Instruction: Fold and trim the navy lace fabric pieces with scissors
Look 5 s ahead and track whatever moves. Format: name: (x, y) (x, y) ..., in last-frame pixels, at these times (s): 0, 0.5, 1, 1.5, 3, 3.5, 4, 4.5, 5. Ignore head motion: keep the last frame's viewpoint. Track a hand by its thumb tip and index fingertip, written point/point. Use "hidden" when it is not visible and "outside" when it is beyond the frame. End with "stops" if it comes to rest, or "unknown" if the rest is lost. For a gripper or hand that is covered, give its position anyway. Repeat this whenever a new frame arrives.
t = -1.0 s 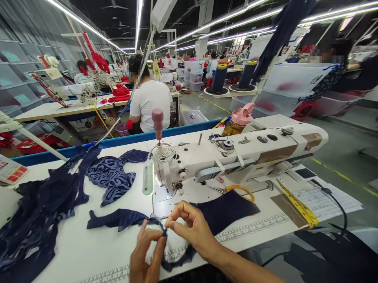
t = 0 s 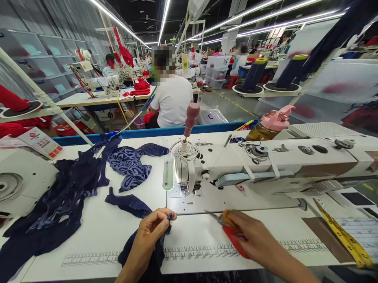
navy lace fabric piece: (158, 232) (154, 233) (155, 234) (154, 225) (162, 235) (162, 237) (164, 229) (159, 226) (155, 228)
red and yellow handled scissors: (226, 225) (196, 236) (198, 238) (196, 235) (209, 234) (210, 236) (252, 214) (194, 236) (177, 232)
left hand: (168, 219)/(166, 228) (169, 226)/(167, 236) (171, 227)/(169, 237) (179, 220)/(176, 219) (180, 232)/(180, 239) (181, 233)/(181, 241) (178, 225)/(181, 226) (164, 215)/(166, 212) (157, 218)/(158, 215)
right hand: (231, 227)/(229, 229) (189, 252)/(205, 239) (191, 250)/(211, 244) (176, 253)/(188, 239) (216, 232)/(215, 225) (218, 231)/(217, 228) (254, 214)/(259, 211) (193, 241)/(202, 241) (188, 233)/(188, 238)

